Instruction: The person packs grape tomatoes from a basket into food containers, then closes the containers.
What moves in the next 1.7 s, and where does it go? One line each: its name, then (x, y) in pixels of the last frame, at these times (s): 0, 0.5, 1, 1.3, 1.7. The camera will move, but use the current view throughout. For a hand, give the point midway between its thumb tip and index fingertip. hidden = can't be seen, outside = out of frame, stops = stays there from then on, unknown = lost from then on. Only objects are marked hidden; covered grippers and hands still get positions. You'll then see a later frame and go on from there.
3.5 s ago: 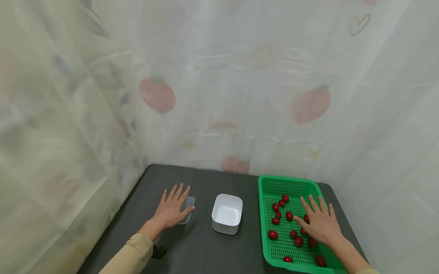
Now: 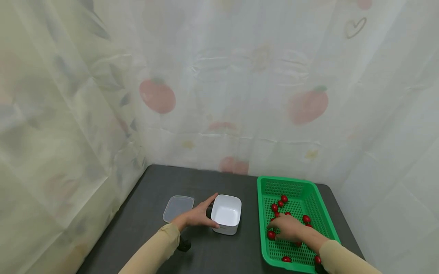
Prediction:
red grape tomato: (271, 235) (271, 235) (271, 236) (271, 232) (276, 215)
right hand: (267, 236) (266, 237) (267, 237) (268, 234) (272, 218)

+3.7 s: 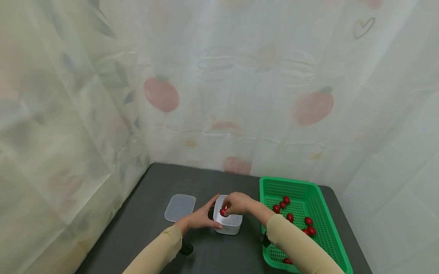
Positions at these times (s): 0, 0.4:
red grape tomato: (223, 212) (222, 221)

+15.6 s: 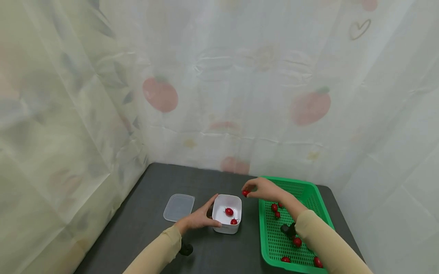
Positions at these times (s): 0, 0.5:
red grape tomato: (245, 193) (234, 196)
right hand: (240, 195) (229, 199)

